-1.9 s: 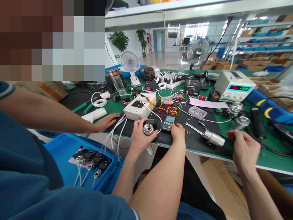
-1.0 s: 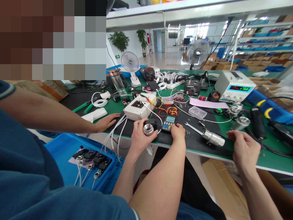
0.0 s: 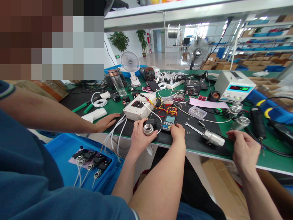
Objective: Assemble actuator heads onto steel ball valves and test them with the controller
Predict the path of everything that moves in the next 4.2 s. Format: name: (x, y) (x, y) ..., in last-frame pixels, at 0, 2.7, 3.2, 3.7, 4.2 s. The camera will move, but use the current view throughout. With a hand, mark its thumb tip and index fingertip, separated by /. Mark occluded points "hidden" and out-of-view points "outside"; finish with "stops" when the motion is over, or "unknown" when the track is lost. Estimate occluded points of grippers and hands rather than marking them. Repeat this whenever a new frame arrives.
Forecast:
black actuator head with steel ball valve: (149, 127) hidden hidden hidden (141, 113)

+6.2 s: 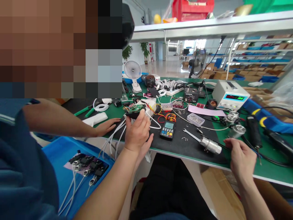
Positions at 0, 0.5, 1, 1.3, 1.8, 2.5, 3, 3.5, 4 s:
black actuator head with steel ball valve: (135, 112) (135, 113) (137, 112) (136, 111) (136, 115) (144, 127) stops
left hand: (132, 114)/(144, 111) (131, 115)/(141, 110) (132, 116)/(139, 110) (136, 117)/(141, 112) (136, 122)/(140, 119) (147, 131)/(144, 126) (146, 132)/(143, 124) (150, 135)/(146, 126) (136, 133)/(137, 128)
right hand: (232, 141)/(226, 141) (230, 141)/(225, 141) (227, 140)/(224, 141) (228, 141)/(224, 141) (178, 143)/(176, 140) (172, 139)/(170, 134) (164, 135)/(163, 131) (146, 134)/(146, 123) (145, 134)/(145, 124)

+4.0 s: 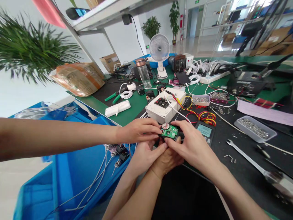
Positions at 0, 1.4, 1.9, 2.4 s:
right hand: (169, 138)/(170, 125) (214, 156)/(215, 153) (214, 154)/(213, 152) (212, 153)/(210, 151)

